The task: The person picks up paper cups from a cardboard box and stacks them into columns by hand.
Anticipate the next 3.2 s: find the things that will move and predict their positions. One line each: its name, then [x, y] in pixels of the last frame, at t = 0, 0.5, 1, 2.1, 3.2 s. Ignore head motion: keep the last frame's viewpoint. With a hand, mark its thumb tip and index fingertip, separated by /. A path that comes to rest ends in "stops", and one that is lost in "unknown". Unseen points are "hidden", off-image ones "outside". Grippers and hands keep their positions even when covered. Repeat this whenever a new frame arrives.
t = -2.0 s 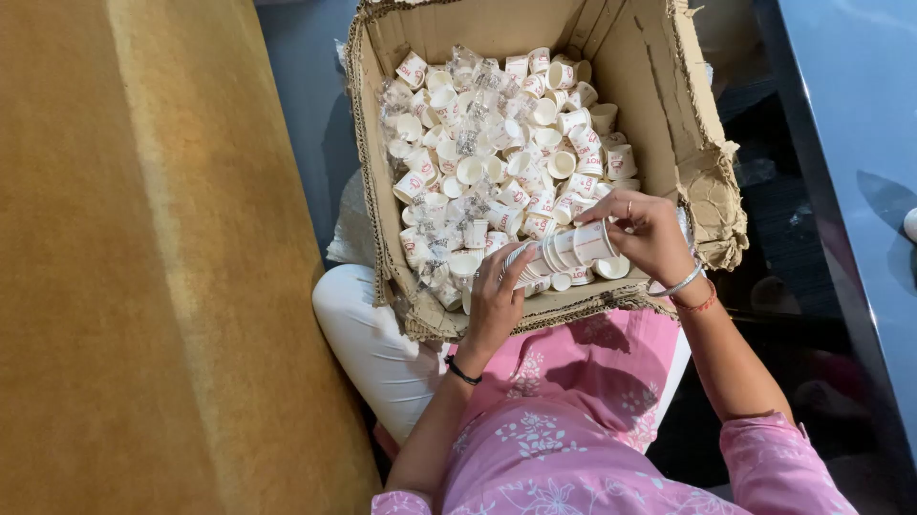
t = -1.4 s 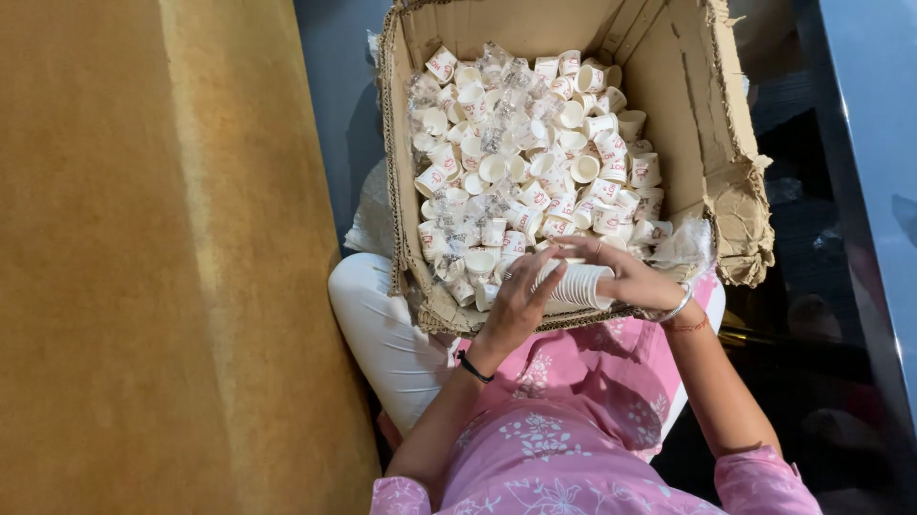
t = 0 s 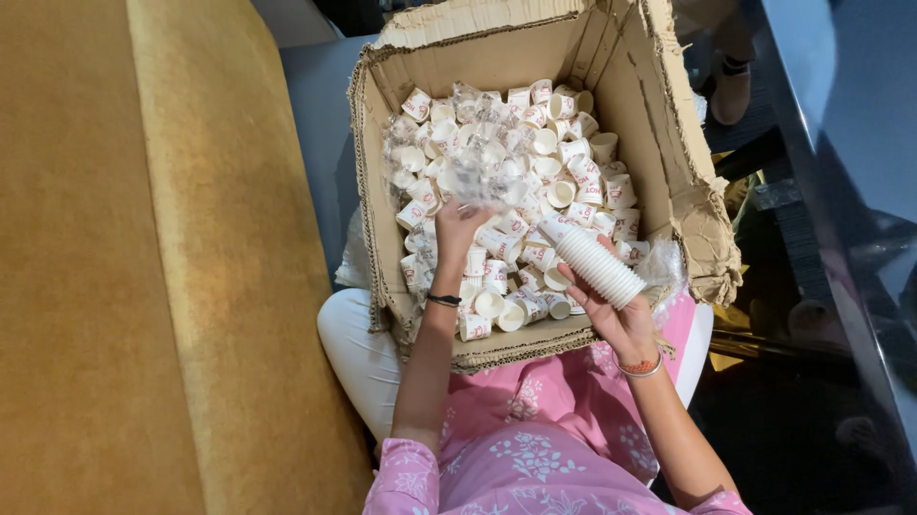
tall stack of white paper cups: [593, 262] [579, 271] [567, 280] [558, 282] [562, 272]
clear printed plastic sleeve: [484, 175] [513, 204] [525, 210] [537, 218] [551, 222]
left hand: [490, 210]/[478, 199] [506, 206]/[497, 218] [507, 219]/[503, 217] [516, 243]/[515, 242] [528, 262]/[524, 247]
right hand: [614, 274]/[599, 237] [599, 281]/[582, 245] [586, 293]/[572, 263] [567, 302]/[563, 255] [569, 288]/[571, 254]

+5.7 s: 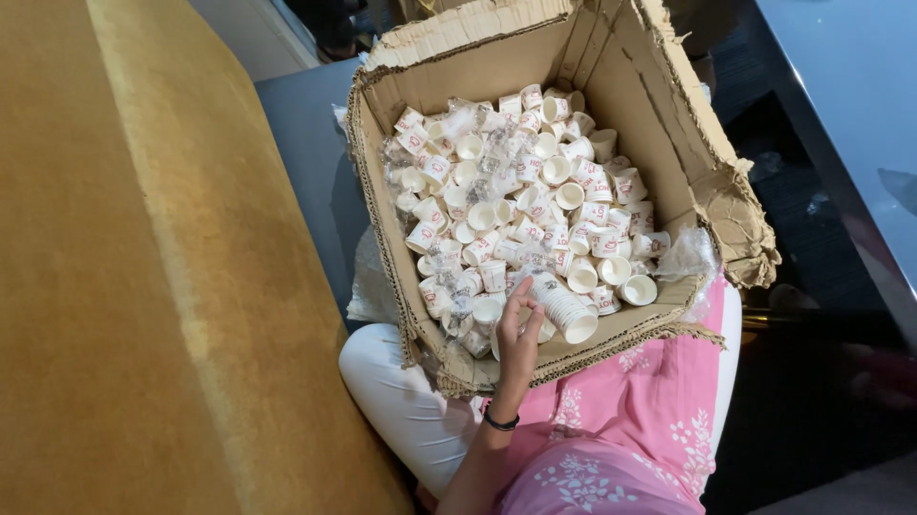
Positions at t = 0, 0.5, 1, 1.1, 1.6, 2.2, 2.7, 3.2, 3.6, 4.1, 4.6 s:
tall stack of white paper cups: [560, 305] [575, 316] [564, 310] [564, 311] [564, 304] [569, 283] [556, 283] [563, 293] [564, 286] [646, 285] outside
clear printed plastic sleeve: [545, 286] [564, 292] [555, 286] [553, 286] [555, 291] [559, 275] [556, 283] [563, 293] [564, 286] [648, 279] outside
left hand: [539, 310]/[535, 313] [551, 313]/[548, 315] [545, 306]/[542, 296] [544, 306]/[542, 304] [557, 316]/[551, 320] [588, 331]/[582, 328] [594, 335]/[588, 332] [557, 300]/[547, 268] [593, 318]/[593, 291] [624, 337]/[621, 317] [591, 372]/[574, 325]

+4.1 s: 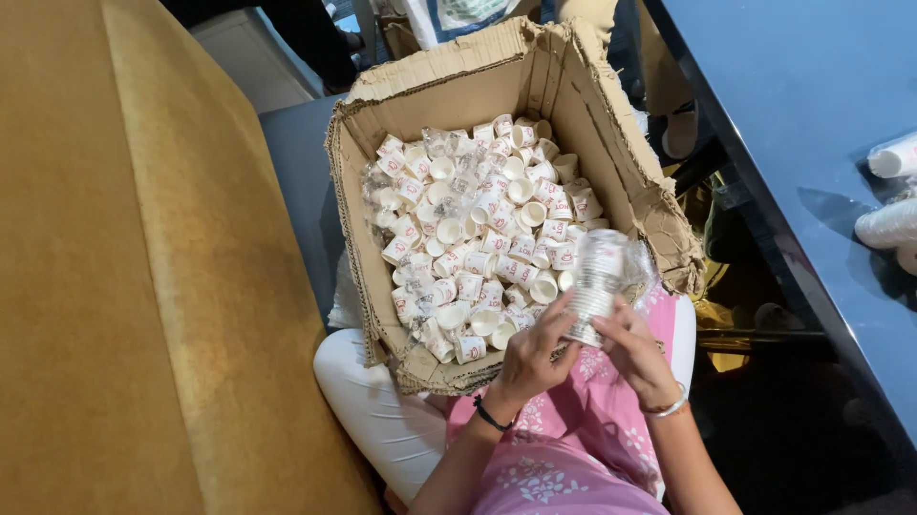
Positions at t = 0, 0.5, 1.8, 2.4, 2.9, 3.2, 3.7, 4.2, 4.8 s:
tall stack of white paper cups: [596, 286] outside hidden hidden hidden hidden hidden hidden hidden
clear printed plastic sleeve: [598, 280] outside hidden hidden hidden hidden hidden hidden hidden
stack of red-printed paper cups: hidden hidden hidden hidden hidden hidden [488, 261] [512, 302] [520, 285]
left hand: [572, 333]/[568, 313] [548, 370]/[535, 326] [536, 361]/[523, 321] [458, 216]/[426, 200] [462, 240]/[447, 242] [467, 255]/[454, 256] [505, 296]/[475, 252] [513, 314]/[511, 282] [486, 292]/[474, 263]
right hand: [598, 320]/[596, 293] outside [913, 331]/[891, 326] [502, 241]/[492, 242] [501, 257]/[497, 256] [505, 261]/[498, 256] [508, 276]/[504, 258] [530, 287]/[525, 279] [542, 280]/[534, 267]

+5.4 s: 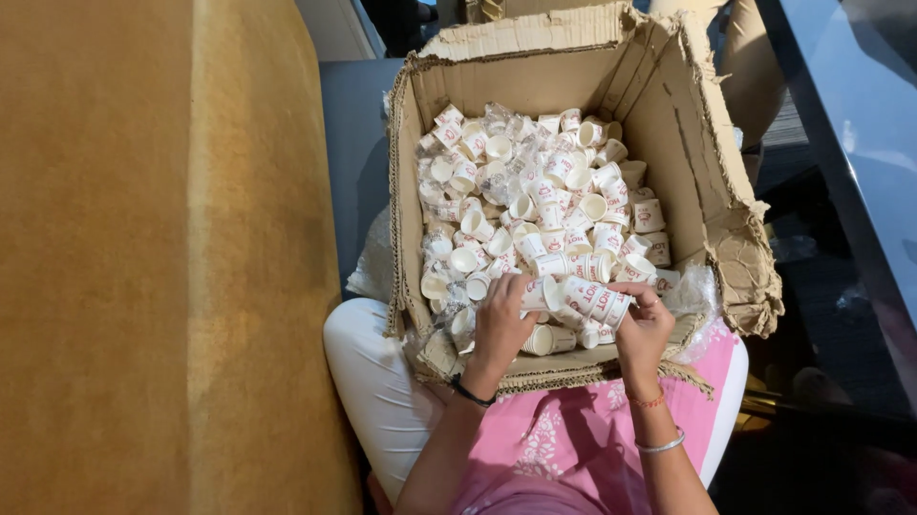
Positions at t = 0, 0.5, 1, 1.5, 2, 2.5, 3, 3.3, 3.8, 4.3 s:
stack of red-printed paper cups: [576, 299] [573, 303] [570, 307] [551, 312] [556, 311] [524, 307] [520, 305] [531, 310] [539, 307] [564, 316]
short stack of paper cups: hidden hidden hidden hidden hidden [559, 292] [584, 300] [574, 316] [592, 308] [590, 318]
left hand: [538, 308]/[528, 279] [542, 322]/[548, 282] [543, 326]/[552, 283] [555, 331]/[559, 274] [565, 327]/[559, 286] [558, 313]/[526, 288] [543, 316]/[536, 282] [541, 326]/[550, 285] [553, 329]/[551, 289] [563, 338]/[567, 288]
right hand: [607, 297]/[611, 287] [598, 300]/[598, 289] [593, 307]/[591, 292] [591, 305]/[587, 289] [590, 305]/[595, 294] [566, 301]/[570, 299] [601, 303]/[596, 286] [588, 313]/[582, 299] [594, 304]/[599, 291] [590, 311]/[586, 298]

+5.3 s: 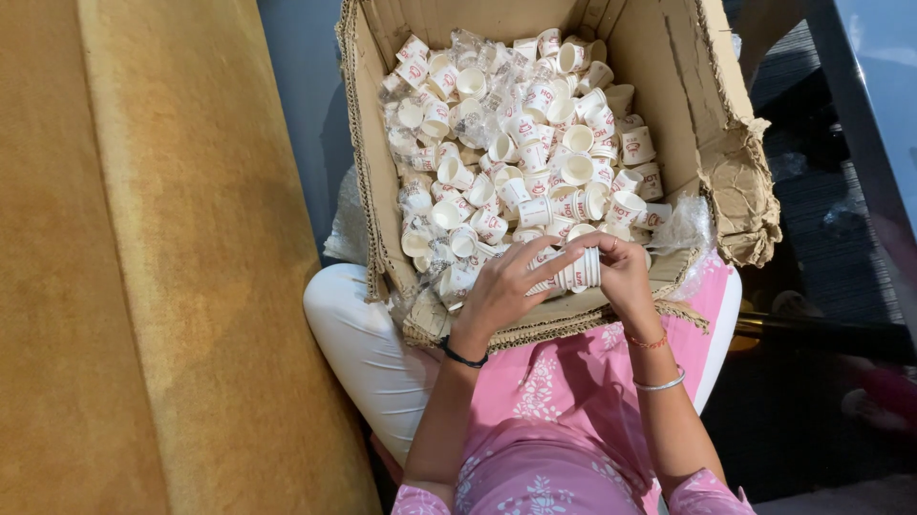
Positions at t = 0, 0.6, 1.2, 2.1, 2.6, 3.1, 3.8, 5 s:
stack of red-printed paper cups: [556, 269] [571, 264] [567, 270] [540, 265] [535, 253] [514, 242] [574, 263] [547, 257]
left hand: [552, 289]/[576, 246] [550, 285]/[549, 242] [552, 286]/[554, 243] [546, 283]/[557, 242] [548, 276]/[547, 236] [529, 245]/[505, 219] [552, 289]/[573, 234] [543, 278]/[556, 223]
right hand: [580, 256]/[573, 246] [607, 255]/[604, 238] [599, 260]/[597, 243] [605, 246]/[598, 230] [566, 260]/[558, 236] [506, 265]/[492, 256] [614, 253]/[614, 237] [618, 245]/[620, 233]

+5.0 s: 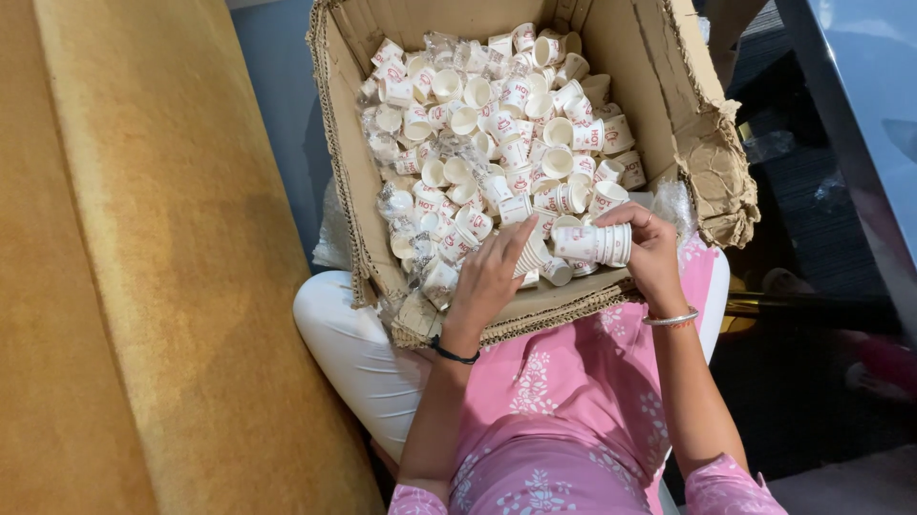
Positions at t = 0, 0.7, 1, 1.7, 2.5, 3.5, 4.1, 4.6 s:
stack of red-printed paper cups: [527, 252] [562, 258] [562, 256] [539, 260] [553, 261] [526, 242] [572, 274] [602, 237]
left hand: [526, 272]/[533, 217] [528, 282]/[563, 241] [532, 284]/[553, 231] [534, 286]/[557, 240] [546, 293]/[563, 239] [526, 265]/[517, 214] [585, 303]/[588, 251] [466, 132]/[437, 122]
right hand: [598, 235]/[599, 223] [598, 248]/[587, 231] [596, 245]/[589, 230] [595, 236]/[585, 229] [587, 238]/[571, 219] [603, 204]/[590, 190] [586, 276]/[545, 233] [632, 243]/[613, 198]

